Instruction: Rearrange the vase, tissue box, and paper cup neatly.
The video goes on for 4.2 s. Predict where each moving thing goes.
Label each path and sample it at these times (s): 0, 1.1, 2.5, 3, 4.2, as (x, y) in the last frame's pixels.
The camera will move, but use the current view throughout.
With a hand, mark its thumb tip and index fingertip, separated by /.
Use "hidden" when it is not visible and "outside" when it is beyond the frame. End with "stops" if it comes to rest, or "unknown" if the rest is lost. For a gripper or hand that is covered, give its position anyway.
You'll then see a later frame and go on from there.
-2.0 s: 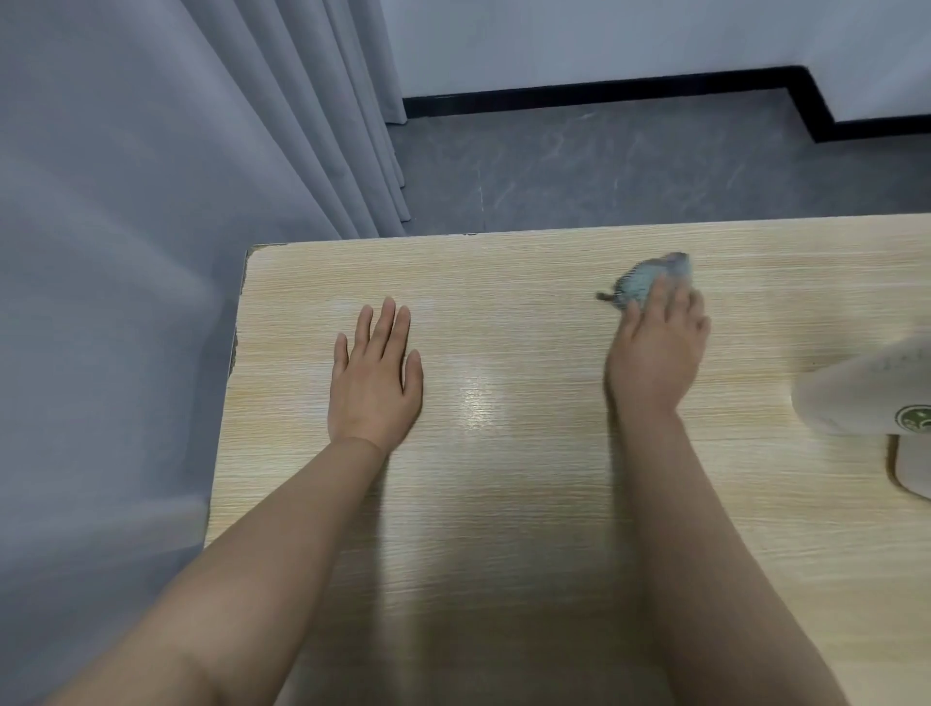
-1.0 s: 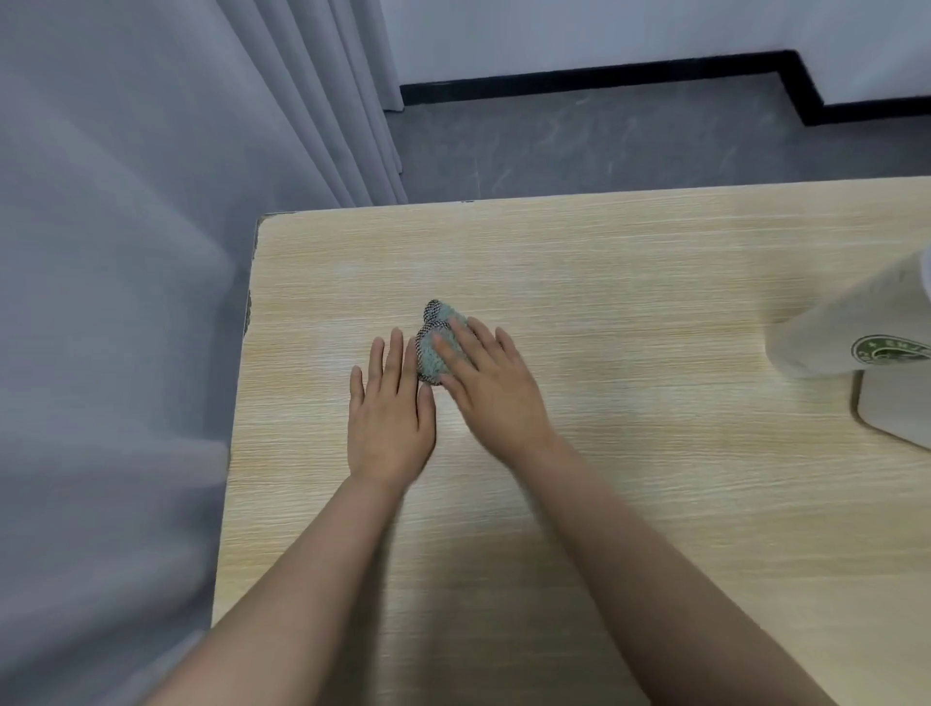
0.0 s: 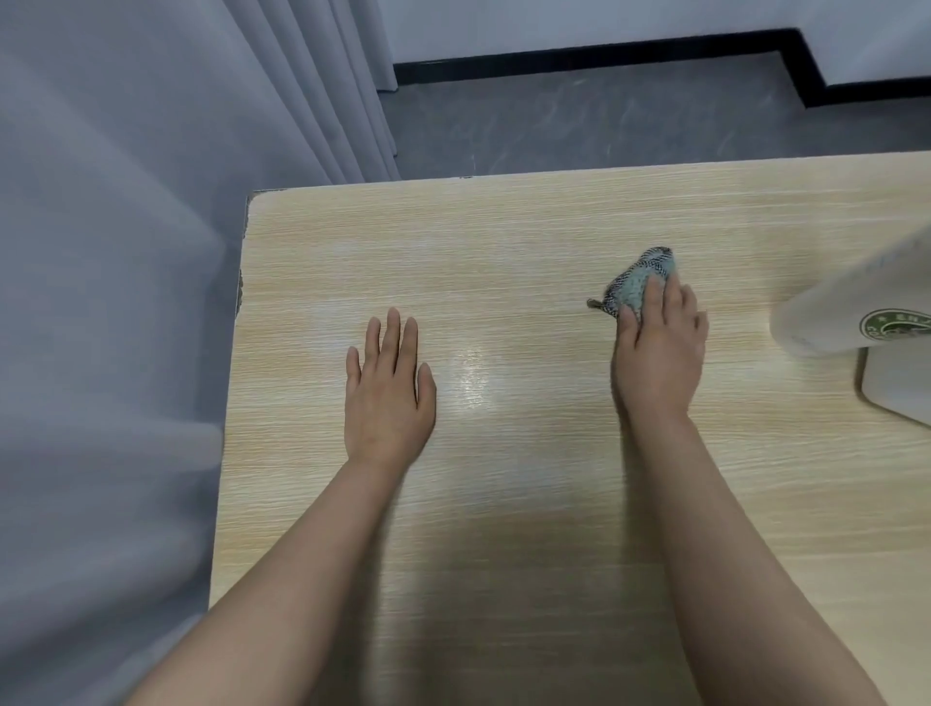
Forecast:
green-gray cleaning cloth: (640, 285) (460, 396) (502, 398) (664, 407) (545, 491)
left hand: (421, 364)/(405, 318) (412, 464)/(398, 408) (411, 466)/(400, 409) (412, 462)/(401, 411) (399, 631)/(393, 562)
right hand: (631, 308)/(659, 278) (468, 424)/(464, 379) (507, 437)/(511, 395) (661, 437)/(680, 395) (553, 519)/(557, 466)

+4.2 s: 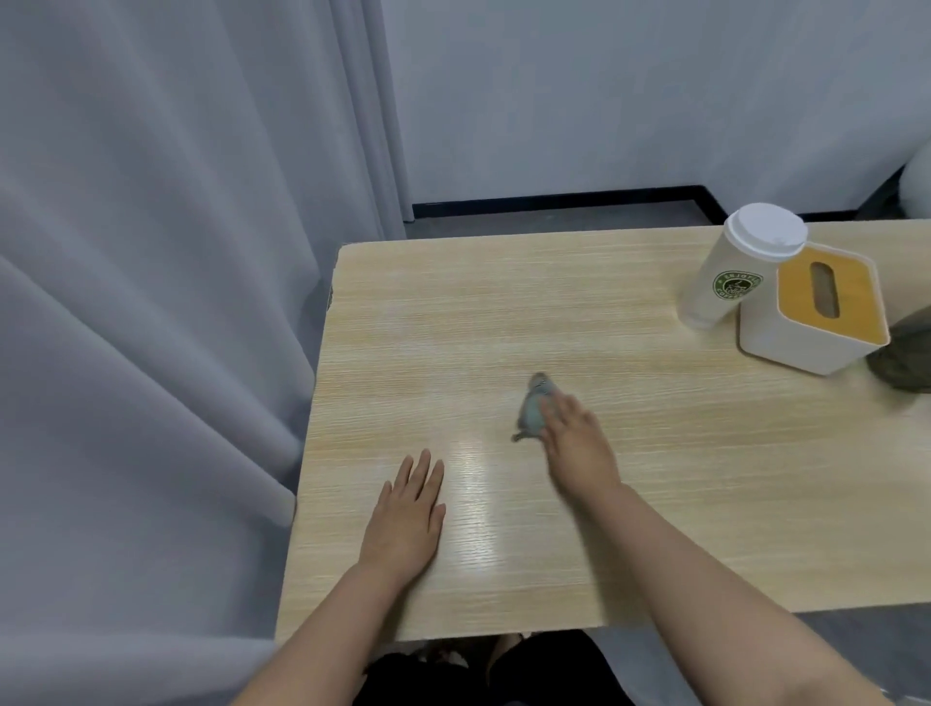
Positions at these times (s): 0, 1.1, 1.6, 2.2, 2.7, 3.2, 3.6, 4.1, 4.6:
green-gray cleaning cloth: (540, 409) (461, 515) (556, 499) (577, 532) (561, 531) (485, 485) (452, 391) (429, 302) (394, 264)
left hand: (441, 495)/(436, 452) (438, 547)/(432, 496) (433, 559)/(428, 508) (430, 567)/(427, 517) (428, 569)/(427, 518) (413, 517)/(412, 473) (389, 428)/(383, 393) (367, 353)/(350, 325) (367, 353)/(349, 328)
right hand: (547, 425)/(547, 394) (471, 534)/(466, 490) (559, 525)/(566, 484) (578, 564)/(582, 522) (565, 560)/(564, 519) (490, 505)/(487, 465) (456, 406)/(456, 372) (431, 315)/(436, 289) (390, 272)/(397, 254)

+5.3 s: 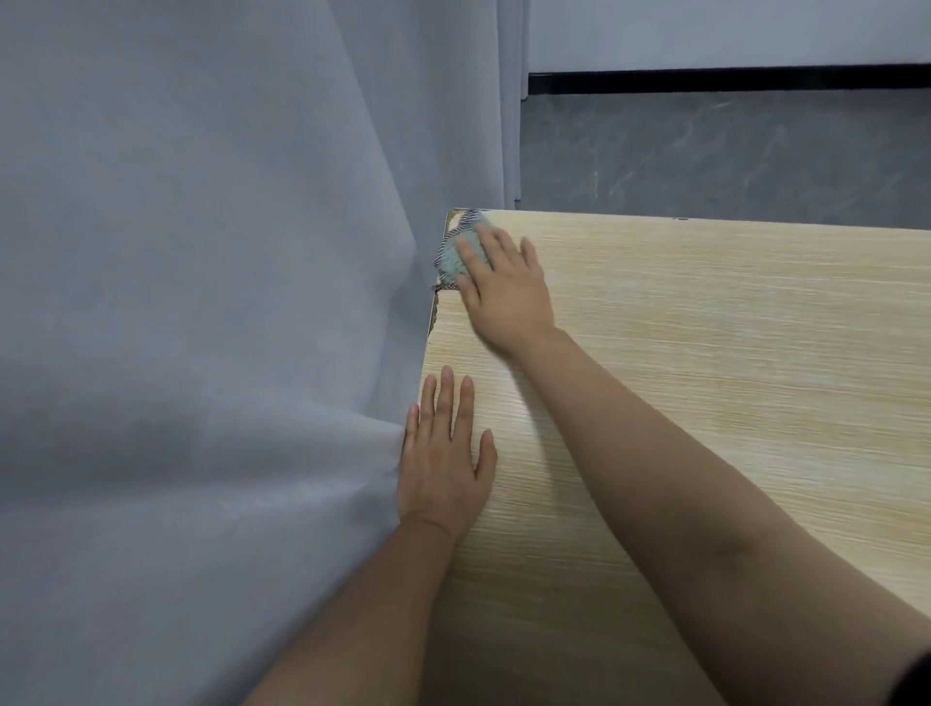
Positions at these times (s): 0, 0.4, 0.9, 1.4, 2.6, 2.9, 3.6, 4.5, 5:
green-gray cleaning cloth: (465, 250) (533, 222) (645, 237) (590, 242) (475, 301) (639, 296) (631, 305) (591, 380) (547, 397)
left hand: (481, 431)/(462, 380) (481, 432)/(462, 380) (482, 431)/(461, 380) (482, 431)/(459, 380) (484, 430)/(462, 374) (485, 430)/(462, 371) (485, 431)/(461, 373) (484, 439)/(464, 386) (476, 524)/(463, 461)
right hand: (465, 271)/(465, 233) (519, 236)/(540, 199) (640, 251)/(669, 221) (590, 257)/(608, 222) (476, 324)/(476, 281) (628, 316)/(657, 281) (619, 326)/(649, 292) (598, 405)/(604, 355) (549, 422)/(554, 375)

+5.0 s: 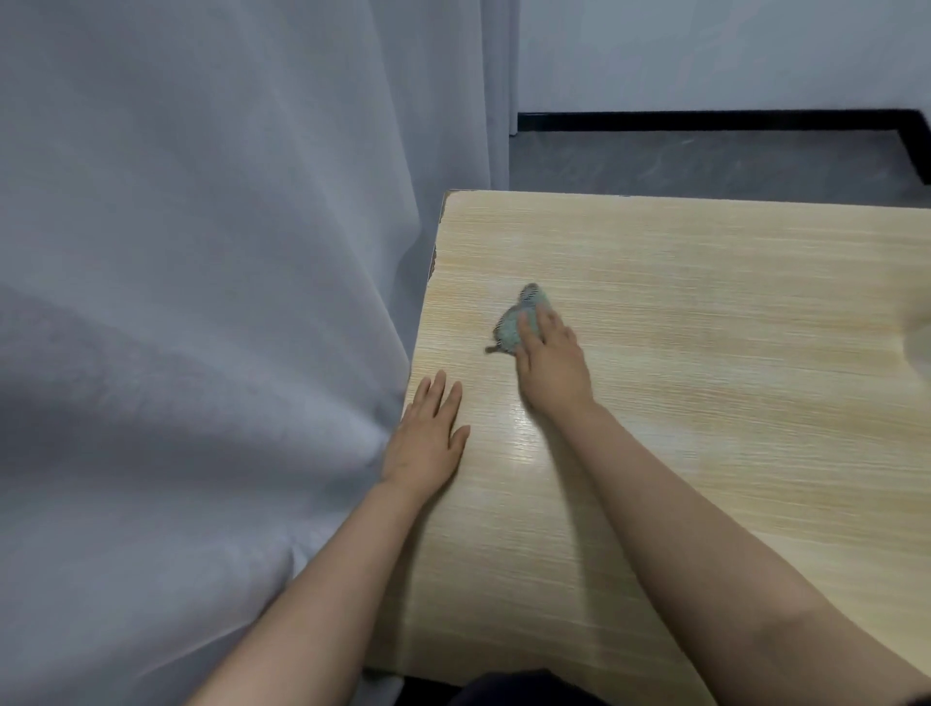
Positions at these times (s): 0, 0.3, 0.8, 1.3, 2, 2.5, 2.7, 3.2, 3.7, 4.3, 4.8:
green-gray cleaning cloth: (521, 322) (591, 328) (462, 333) (467, 306) (429, 315) (626, 323) (487, 340) (618, 354) (636, 383) (420, 387) (407, 424)
left hand: (464, 417)/(454, 372) (460, 437)/(453, 389) (457, 436)/(453, 387) (455, 437)/(452, 387) (454, 436)/(454, 387) (454, 437)/(452, 386) (455, 437)/(452, 387) (454, 435)/(451, 387) (454, 437)/(450, 391) (444, 512)/(440, 459) (446, 518)/(440, 470)
right hand: (522, 339)/(527, 307) (594, 345)/(602, 319) (469, 349)/(460, 321) (476, 325)/(474, 288) (438, 329)/(417, 300) (623, 355)/(634, 319) (490, 358)/(494, 326) (609, 382)/(622, 349) (638, 412)/(642, 375) (425, 402)/(416, 370) (414, 442)/(407, 411)

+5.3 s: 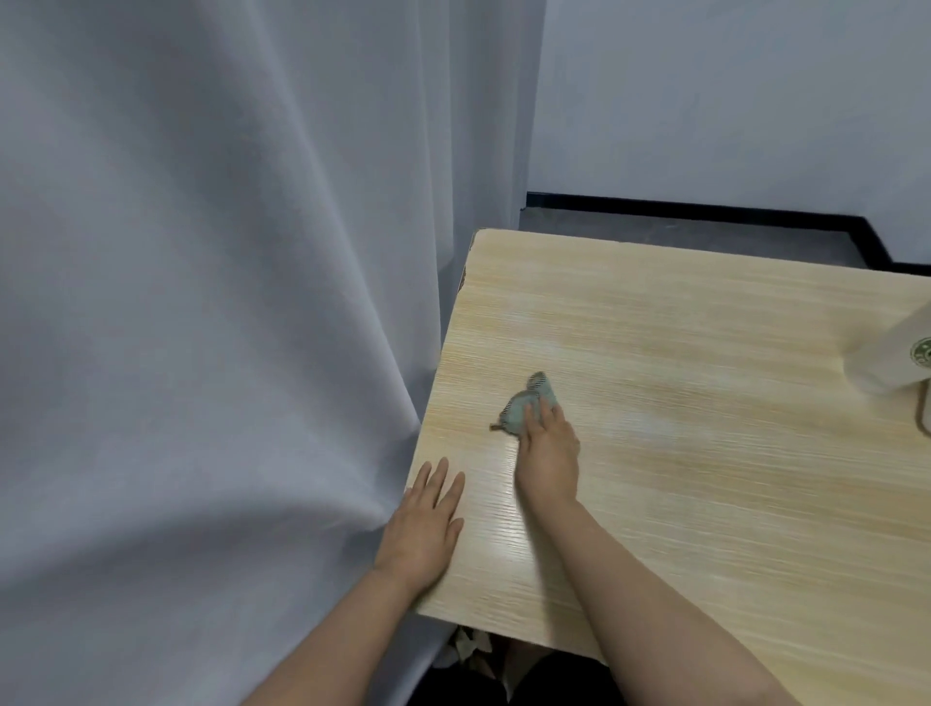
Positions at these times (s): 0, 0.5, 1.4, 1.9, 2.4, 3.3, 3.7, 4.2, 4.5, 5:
green-gray cleaning cloth: (528, 408) (584, 415) (586, 440) (609, 476) (472, 474) (552, 547) (389, 568) (576, 582) (659, 592) (680, 615)
left hand: (462, 508)/(460, 461) (460, 539)/(455, 487) (469, 536)/(452, 488) (459, 591)/(452, 538) (430, 634)/(438, 583) (399, 651)/(412, 588) (368, 657)/(352, 592) (455, 639)/(464, 578) (484, 633)/(493, 576) (606, 617)/(602, 578)
right hand: (526, 426)/(531, 400) (594, 438)/(595, 410) (586, 467)/(589, 432) (622, 504)/(612, 464) (485, 502)/(474, 456) (557, 598)/(558, 540) (402, 610)/(378, 562) (584, 616)/(579, 565) (662, 628)/(663, 574) (688, 631)/(691, 588)

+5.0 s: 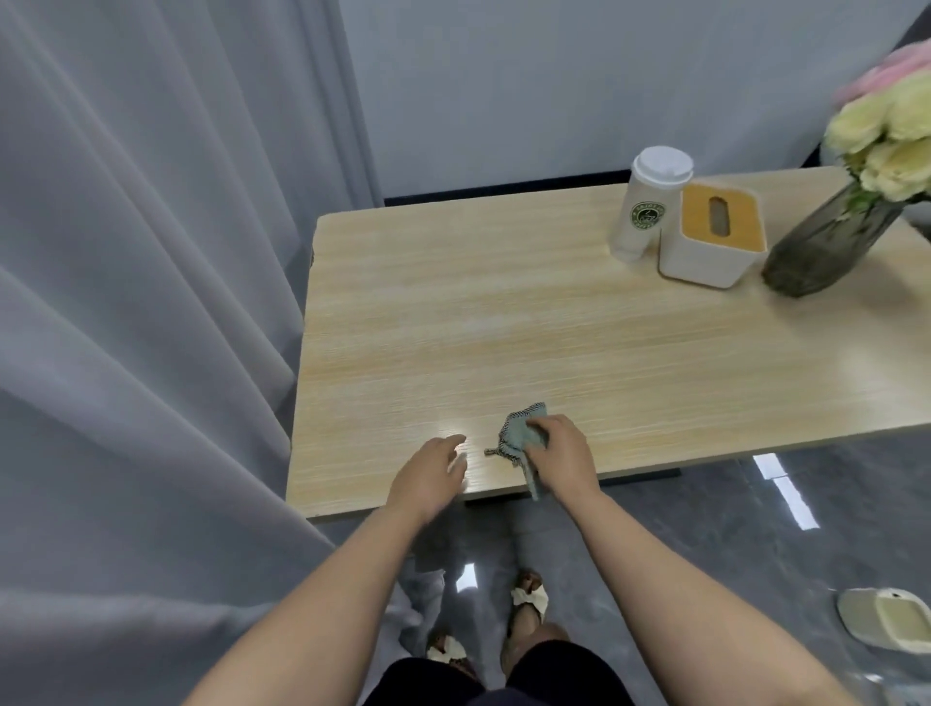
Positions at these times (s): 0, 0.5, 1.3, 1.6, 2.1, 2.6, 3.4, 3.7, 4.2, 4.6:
green-gray cleaning cloth: (524, 438) (583, 399) outside outside outside outside outside outside outside outside
left hand: (465, 451)/(463, 432) (573, 378)/(561, 372) outside outside outside outside outside outside outside outside
right hand: (529, 445)/(528, 419) (586, 394)/(610, 352) outside outside outside outside outside outside outside outside

